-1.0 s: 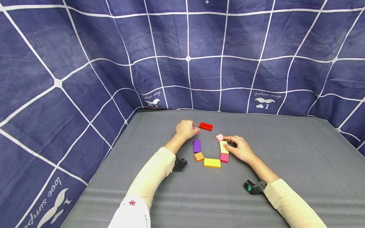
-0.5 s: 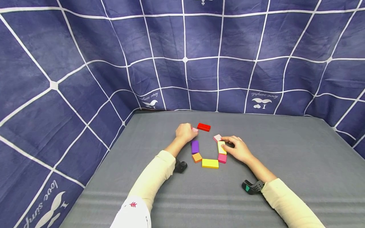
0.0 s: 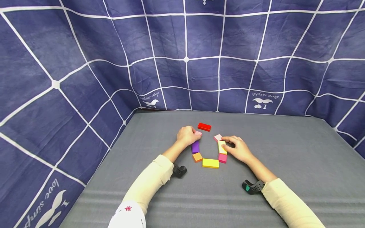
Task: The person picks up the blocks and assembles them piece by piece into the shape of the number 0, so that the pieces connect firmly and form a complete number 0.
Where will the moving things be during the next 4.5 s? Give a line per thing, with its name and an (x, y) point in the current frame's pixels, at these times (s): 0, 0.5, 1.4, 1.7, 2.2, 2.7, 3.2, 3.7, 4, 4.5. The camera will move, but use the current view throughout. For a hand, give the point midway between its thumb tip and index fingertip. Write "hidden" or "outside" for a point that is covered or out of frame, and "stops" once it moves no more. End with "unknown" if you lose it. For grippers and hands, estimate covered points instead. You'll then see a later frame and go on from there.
right hand: (222, 144) (222, 143) (222, 144) (222, 144) (222, 144) (215, 129) (203, 125) (202, 127) (204, 128) (204, 134)

